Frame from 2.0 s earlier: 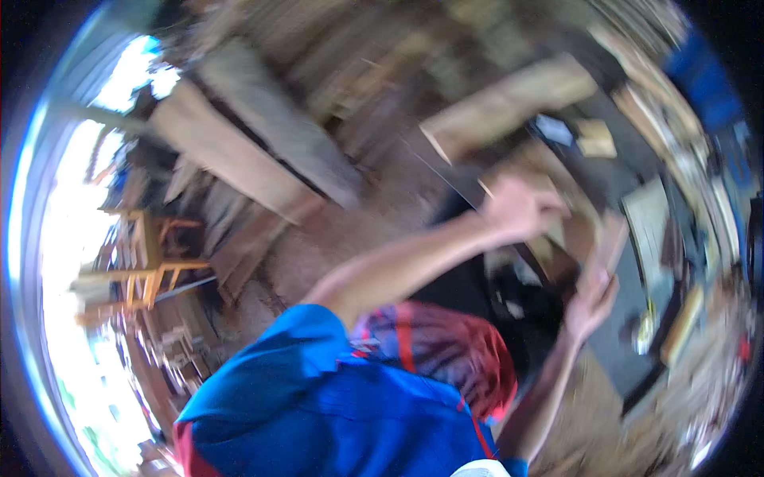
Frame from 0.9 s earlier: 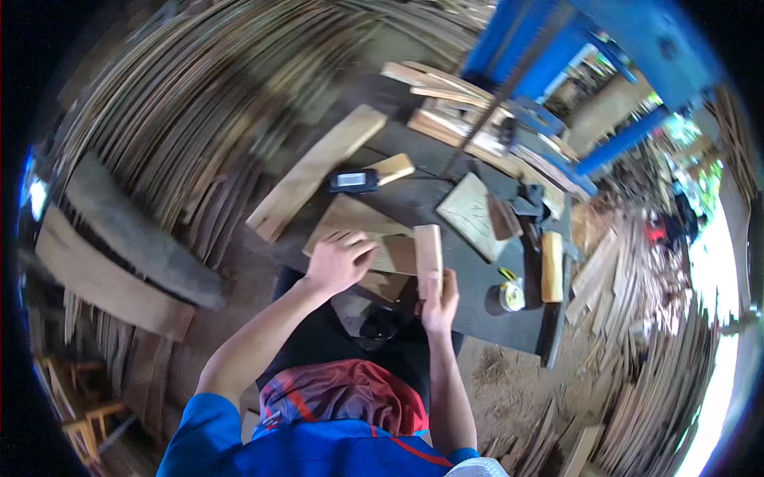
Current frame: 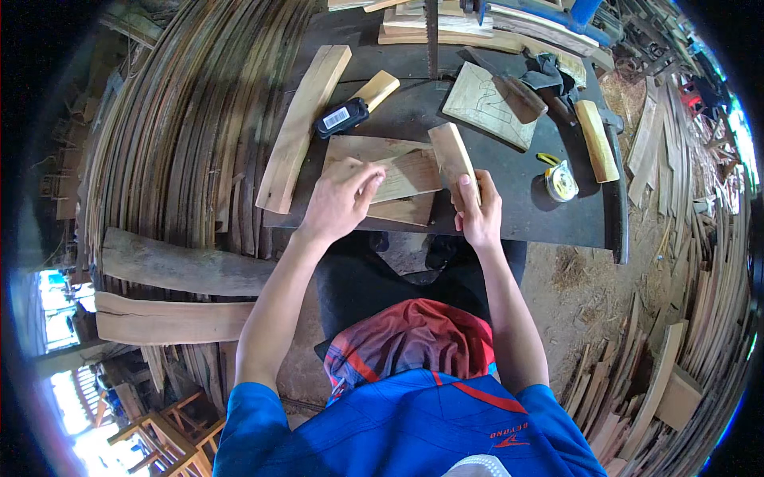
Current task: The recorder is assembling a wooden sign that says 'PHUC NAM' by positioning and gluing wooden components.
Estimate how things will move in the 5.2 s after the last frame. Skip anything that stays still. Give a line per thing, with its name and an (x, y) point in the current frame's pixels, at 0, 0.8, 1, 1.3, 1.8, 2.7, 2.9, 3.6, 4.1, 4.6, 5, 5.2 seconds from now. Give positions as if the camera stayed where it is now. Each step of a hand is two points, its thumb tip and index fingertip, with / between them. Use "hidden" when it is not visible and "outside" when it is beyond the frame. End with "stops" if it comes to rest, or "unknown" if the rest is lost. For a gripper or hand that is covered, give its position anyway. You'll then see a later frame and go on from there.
rectangular wooden block: (455, 165) (451, 164) (452, 163) (445, 166) (439, 168) (406, 184) (398, 175) (473, 156) (475, 153) (480, 152) stops
left hand: (377, 180)/(380, 171) (375, 171)/(377, 167) (375, 168)/(376, 165) (373, 172)/(376, 166) (371, 172)/(374, 166) (380, 186)/(379, 176) (375, 183)/(377, 173) (381, 181)/(382, 174) (376, 162)/(374, 161) (356, 148)/(357, 142) (361, 165)/(361, 161) (368, 173)/(369, 170)
right hand: (462, 174)/(459, 180) (461, 174)/(460, 178) (461, 173)/(460, 175) (454, 177)/(456, 181) (449, 178)/(453, 179) (399, 216)/(429, 191) (397, 209)/(426, 184) (469, 170)/(479, 166) (473, 167)/(480, 169) (479, 164)/(482, 166) stops

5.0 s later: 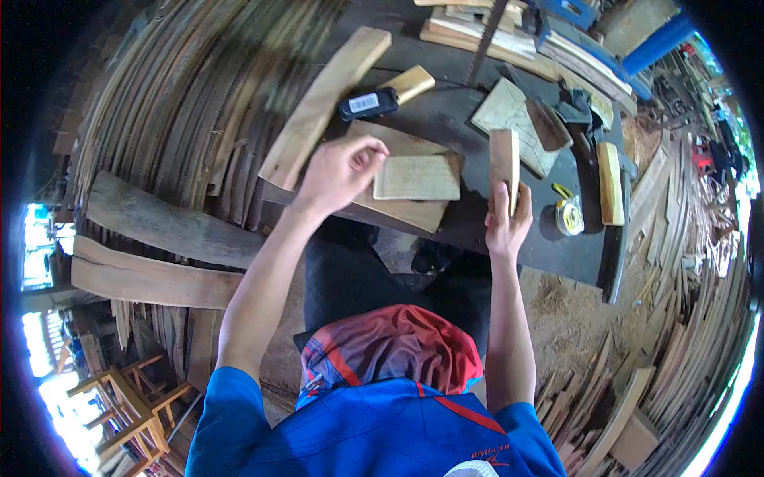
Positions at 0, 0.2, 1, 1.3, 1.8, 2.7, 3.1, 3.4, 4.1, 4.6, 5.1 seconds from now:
rectangular wooden block: (504, 171) (504, 171) (505, 169) (505, 168) (503, 169) (500, 170) (500, 170) (494, 172) (478, 177) (480, 185) (484, 170)
small wooden board with pencilled lettering: (417, 178) (417, 178) (414, 176) (416, 176) (416, 176) (416, 177) (422, 178) (420, 181) (425, 187) (433, 189) (433, 179)
small metal nail: hidden hidden (401, 162) (402, 159) (401, 165) (398, 170) (403, 172) (402, 173) (416, 177) (426, 178) (416, 166)
left hand: (382, 155)/(382, 151) (388, 166)/(388, 163) (394, 169)/(396, 162) (400, 166)/(398, 158) (400, 170)/(398, 163) (391, 168)/(391, 164) (397, 173)/(394, 169) (397, 174)/(394, 170) (411, 181)/(409, 178) (423, 182)/(414, 177) (413, 168)/(406, 166)
right hand: (503, 180)/(503, 181) (502, 181)/(504, 184) (504, 181)/(504, 185) (504, 181)/(505, 185) (501, 182)/(504, 183) (499, 182)/(503, 184) (499, 182)/(503, 184) (494, 185)/(500, 184) (476, 193)/(488, 185) (478, 201)/(491, 193) (486, 183)/(492, 182)

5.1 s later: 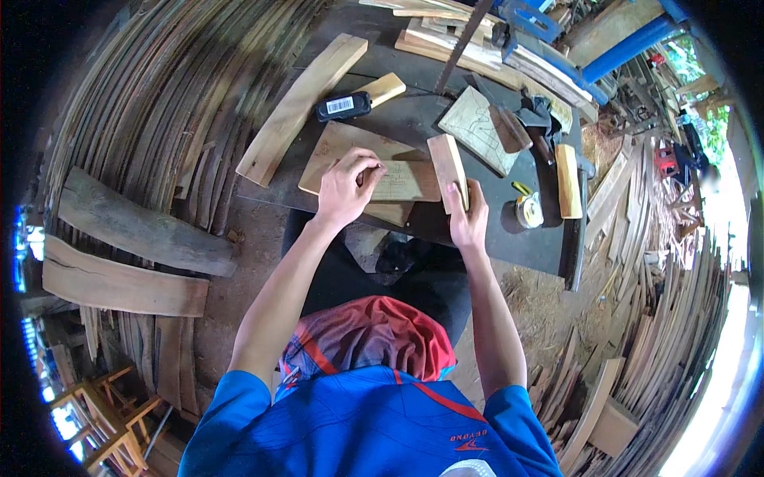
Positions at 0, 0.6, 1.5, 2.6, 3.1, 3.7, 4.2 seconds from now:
rectangular wooden block: (448, 173) (446, 177) (439, 176) (444, 183) (443, 182) (443, 182) (412, 152)
small metal nail: (384, 169) (383, 173) (392, 184) (387, 175) (389, 163) stops
right hand: (450, 184)/(456, 184) (450, 187)/(455, 186) (444, 190)/(456, 187) (461, 193)/(441, 201) (460, 192)/(440, 200) (460, 192)/(439, 199) (415, 175)/(443, 165)

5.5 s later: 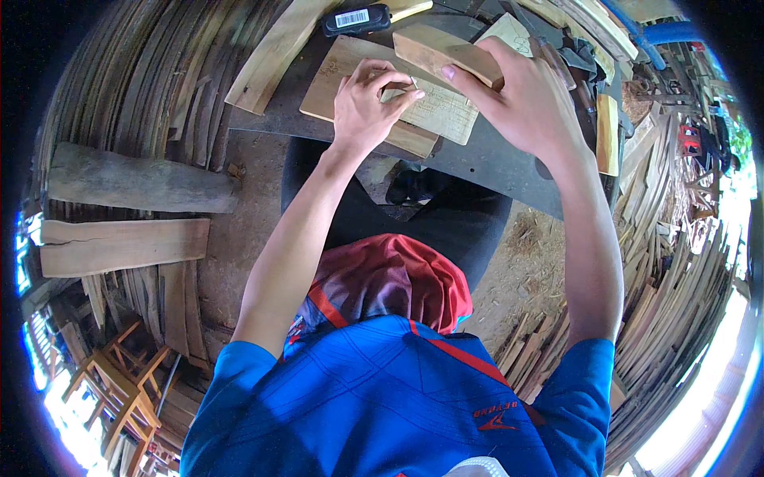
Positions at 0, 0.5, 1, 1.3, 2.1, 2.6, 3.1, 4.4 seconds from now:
rectangular wooden block: (446, 57) (438, 57) (440, 58) (440, 71) (484, 106) (480, 109) (475, 111) (473, 117)
small wooden board with pencilled lettering: (434, 111) (433, 112) (434, 113) (434, 114) (432, 110) (428, 111) (432, 117) (409, 120)
small metal nail: (414, 83) (417, 83) (420, 85) (421, 90) (416, 89) (411, 89) (421, 98) (406, 120)
left hand: (420, 93)/(406, 86) (422, 95)/(411, 89) (421, 96)/(410, 88) (423, 99)/(412, 92) (413, 96)/(405, 88) (410, 96)/(403, 89) (414, 102)/(415, 96) (392, 125)/(391, 118)
right hand: (448, 74)/(484, 72) (442, 78)/(480, 79) (440, 78)/(487, 82) (438, 81)/(483, 82) (499, 113)/(479, 124) (496, 122)/(474, 131) (483, 126)/(475, 130) (482, 132)/(463, 133)

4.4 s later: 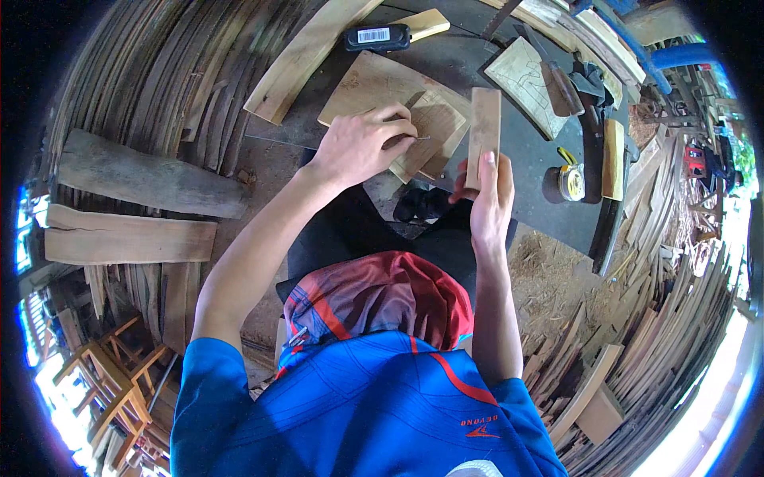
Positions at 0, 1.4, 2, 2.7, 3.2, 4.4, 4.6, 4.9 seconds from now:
rectangular wooden block: (483, 137) (439, 137) (501, 146) (516, 119) (518, 121) (517, 118) (516, 118) (503, 125)
small wooden board with pencilled lettering: (421, 137) (415, 120) (449, 120) (444, 120) stops
small metal nail: (419, 137) hidden hidden (417, 104) (426, 105) (434, 109) stops
left hand: (405, 141)/(404, 135) (397, 142)/(392, 132) (414, 98)/(409, 94) (412, 108)/(413, 101) (417, 108)/(418, 104) (430, 114)/(428, 108) stops
right hand: (492, 153)/(474, 153) (440, 163)/(464, 158) (504, 163)/(495, 160) (520, 133)/(514, 133) (522, 133)/(514, 134) (521, 131)/(515, 133) (520, 131)/(513, 133) (509, 142)/(508, 139)

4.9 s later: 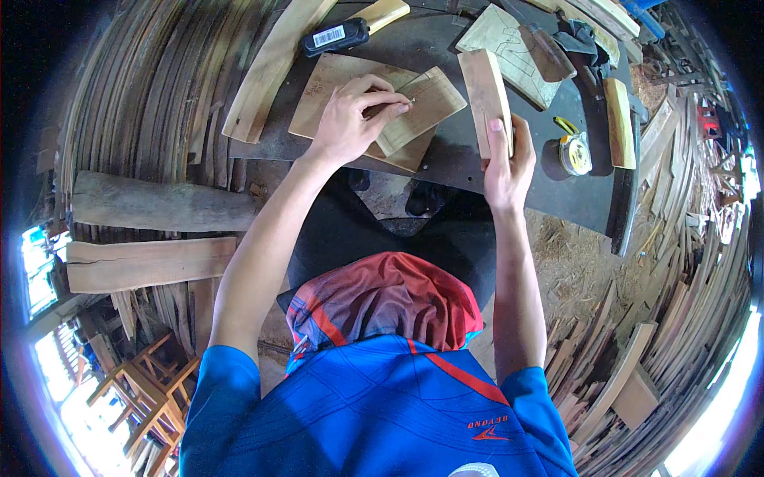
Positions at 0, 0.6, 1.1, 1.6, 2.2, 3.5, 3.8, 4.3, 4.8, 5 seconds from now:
rectangular wooden block: (486, 103) (450, 107) (492, 103) (508, 98) (512, 108) (492, 96) (474, 100) (477, 102) (484, 104) (482, 106)
small wooden board with pencilled lettering: (415, 111) (405, 119) (417, 114) (372, 98) stops
left hand: (402, 110)/(401, 102) (398, 104)/(400, 98) (397, 108)/(397, 100) (392, 94)/(391, 91) outside (370, 142)/(370, 138) (344, 110)/(345, 107) (357, 88)/(358, 83) stops
right hand: (494, 120)/(497, 118) (446, 135)/(466, 127) (503, 117)/(483, 123) (511, 111)/(511, 112) (519, 121)/(513, 119) (487, 116)/(513, 108) (474, 121)/(499, 110) (474, 122)/(497, 118) (475, 123)/(502, 116) (476, 124)/(503, 114)

